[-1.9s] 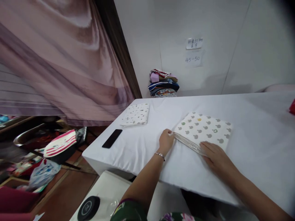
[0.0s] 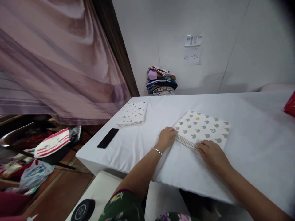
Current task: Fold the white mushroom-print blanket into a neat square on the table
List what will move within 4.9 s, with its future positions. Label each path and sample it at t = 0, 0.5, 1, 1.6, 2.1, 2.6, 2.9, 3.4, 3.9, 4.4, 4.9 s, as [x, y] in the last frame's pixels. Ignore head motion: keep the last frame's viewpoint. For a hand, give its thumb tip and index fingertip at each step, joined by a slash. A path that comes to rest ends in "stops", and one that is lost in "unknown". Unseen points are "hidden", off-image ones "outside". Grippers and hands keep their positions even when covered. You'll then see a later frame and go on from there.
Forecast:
white mushroom-print blanket: [202, 130] [203, 128] [203, 128] [202, 128] [201, 128] [200, 128] [198, 127] [197, 130] stops
left hand: [175, 135]/[180, 133] [180, 136]/[183, 135] [179, 134]/[180, 139] [180, 135]/[180, 137] [177, 135]/[179, 137] [179, 137]/[181, 136] [183, 141]/[186, 139] [184, 143]/[190, 137] [172, 131]/[178, 130] [192, 150]/[193, 142] [179, 145]/[184, 141]
right hand: [199, 147]/[197, 147] [197, 144]/[196, 146] [198, 144]/[196, 146] [198, 142]/[197, 145] [199, 146]/[195, 146] [198, 149]/[193, 145] [197, 147]/[192, 143] [221, 128]/[218, 124] [221, 131]/[223, 132] [237, 147]/[232, 137] [232, 153]/[227, 144]

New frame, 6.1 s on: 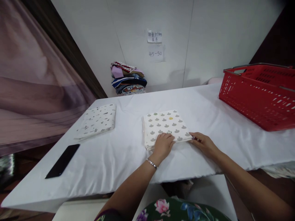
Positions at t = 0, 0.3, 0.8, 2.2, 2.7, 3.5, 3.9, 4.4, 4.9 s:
left hand: [175, 142]/[175, 140] [174, 141]/[175, 139] [173, 142]/[174, 141] [146, 141]/[143, 138] [146, 133]/[142, 130] [148, 117]/[140, 115] [146, 118]/[142, 116] [155, 121]/[150, 117] [155, 121]/[150, 117]
right hand: [191, 140]/[188, 134] [191, 139]/[188, 135] [191, 139]/[189, 135] [163, 149]/[157, 140] [154, 154]/[147, 145] [149, 155]/[144, 148] [150, 155]/[143, 147] [152, 156]/[143, 149] [166, 118]/[169, 112]

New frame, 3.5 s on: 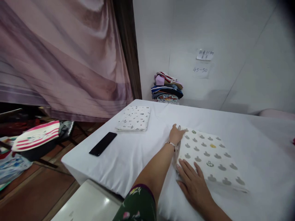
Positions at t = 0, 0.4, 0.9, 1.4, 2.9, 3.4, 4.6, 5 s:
white mushroom-print blanket: [207, 157] [206, 156] [209, 155] [203, 154] [202, 154] [205, 155] [241, 154] [264, 195]
left hand: [184, 131]/[175, 126] [181, 131]/[176, 128] [193, 140]/[186, 132] [192, 139]/[186, 132] [196, 158]/[192, 149] [192, 179]/[195, 165] [199, 155]/[207, 140] [208, 144]/[201, 134]
right hand: [181, 178]/[176, 166] [181, 178]/[176, 165] [185, 182]/[176, 167] [207, 141]/[209, 134] [219, 169]/[216, 159] [238, 190]/[227, 171] [284, 163]/[277, 139] [286, 135]/[290, 117]

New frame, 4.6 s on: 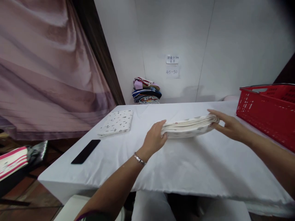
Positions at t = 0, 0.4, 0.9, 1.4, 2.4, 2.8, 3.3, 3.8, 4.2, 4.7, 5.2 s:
white mushroom-print blanket: [189, 126] [205, 148] [189, 149] [184, 147] [189, 144] [188, 144] stops
left hand: [164, 134]/[166, 122] [170, 126]/[167, 120] [163, 134]/[160, 130] [162, 134]/[160, 132] [164, 143]/[166, 145] [163, 141]/[165, 143] [161, 145]/[163, 145] [169, 146]/[170, 148] [178, 141]/[174, 134] [176, 140]/[173, 134] [179, 142]/[174, 134]
right hand: [212, 124]/[207, 111] [212, 107]/[214, 96] [194, 131]/[196, 126] [190, 136]/[189, 130] [177, 157]/[179, 160] [178, 157]/[179, 161] [174, 161]/[174, 161] [177, 168]/[171, 162] [180, 180]/[172, 172] [184, 160]/[180, 150] [183, 162]/[180, 151]

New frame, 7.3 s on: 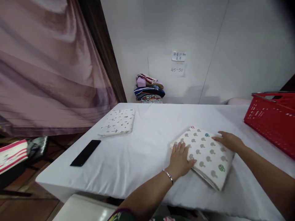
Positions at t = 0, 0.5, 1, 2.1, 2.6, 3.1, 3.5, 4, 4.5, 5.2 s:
white mushroom-print blanket: [204, 153] [205, 150] [205, 151] [213, 157] [215, 158] [224, 163] [226, 158] stops
left hand: [195, 160]/[188, 147] [181, 152]/[181, 146] [175, 144]/[173, 144] [197, 173]/[192, 163] [192, 149]/[185, 144] [197, 156]/[195, 154] [189, 146]/[192, 142] [190, 145]/[194, 143] stops
right hand: [213, 137]/[216, 134] [201, 178]/[196, 164] [203, 185]/[198, 169] unknown

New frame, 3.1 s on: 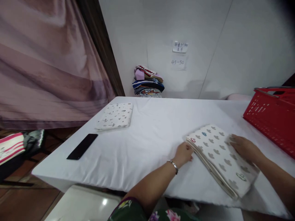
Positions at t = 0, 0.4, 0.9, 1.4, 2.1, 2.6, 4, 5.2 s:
left hand: [195, 150]/[193, 148] [188, 140]/[190, 136] [189, 139]/[192, 137] [189, 139]/[192, 136] [190, 138]/[192, 138] [190, 137]/[190, 135] unknown
right hand: [232, 139]/[232, 137] [202, 154]/[200, 146] [198, 143]/[197, 141] [199, 146]/[196, 143] [198, 141]/[196, 139] [197, 138]/[193, 134] [210, 131]/[211, 128] [202, 145]/[199, 139]

